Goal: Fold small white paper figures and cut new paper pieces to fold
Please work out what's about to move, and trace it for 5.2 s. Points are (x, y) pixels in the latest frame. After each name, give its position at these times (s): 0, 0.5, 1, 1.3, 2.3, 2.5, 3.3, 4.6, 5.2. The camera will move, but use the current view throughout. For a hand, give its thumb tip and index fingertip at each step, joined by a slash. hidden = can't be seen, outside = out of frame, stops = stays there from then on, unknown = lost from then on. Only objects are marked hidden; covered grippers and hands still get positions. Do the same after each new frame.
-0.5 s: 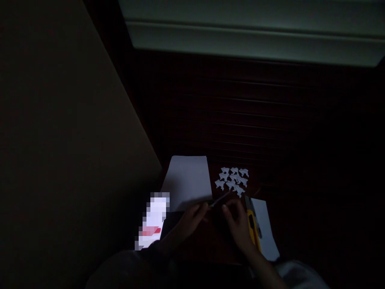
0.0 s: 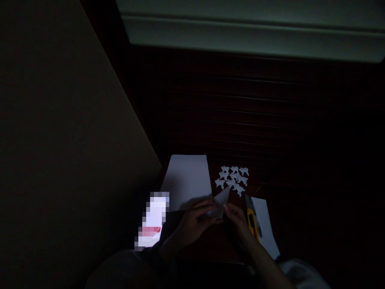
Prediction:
creased white paper square: (220, 203) (215, 206) (215, 207) (212, 204) (212, 196) (215, 202) (221, 207) (219, 222) (206, 209)
left hand: (215, 219)/(218, 206) (215, 226)/(214, 205) (208, 208)/(211, 207) (199, 199)/(201, 203) (201, 202)/(204, 204) (204, 205)/(208, 206) (206, 209)/(209, 212) (200, 209)/(205, 207) (197, 196)/(198, 196)
right hand: (226, 207)/(219, 208) (225, 207)/(219, 210) (226, 207)/(224, 212) (227, 207)/(227, 201) (227, 208)/(223, 203) (231, 206)/(226, 200) (234, 206)/(229, 202) (233, 215)/(230, 215) (222, 240)/(216, 210)

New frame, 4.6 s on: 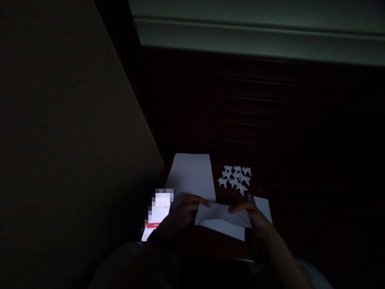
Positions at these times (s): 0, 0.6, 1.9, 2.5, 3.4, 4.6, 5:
creased white paper square: (222, 218) (209, 205) (209, 236) (211, 236) (211, 238) (211, 239) (212, 242)
left hand: (204, 205)/(208, 204) (201, 193)/(201, 193) (207, 216)/(207, 204) (207, 216)/(207, 205) stops
right hand: (236, 213)/(233, 212) (224, 236)/(219, 207) (214, 213)/(212, 205) (214, 212)/(213, 205) (215, 212)/(214, 205) stops

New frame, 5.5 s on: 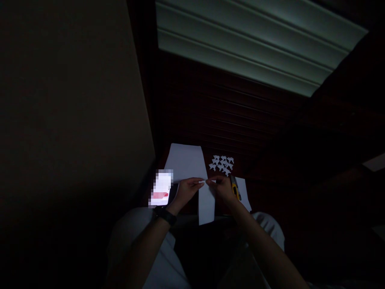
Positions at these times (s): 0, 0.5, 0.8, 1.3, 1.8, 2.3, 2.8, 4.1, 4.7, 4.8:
right hand: (209, 182)/(209, 181) (209, 182)/(208, 181) (209, 182)/(208, 181) (209, 182)/(208, 181) (209, 182)/(208, 180) (209, 181)/(208, 180) (211, 181)/(210, 181) (212, 181)/(212, 187) stops

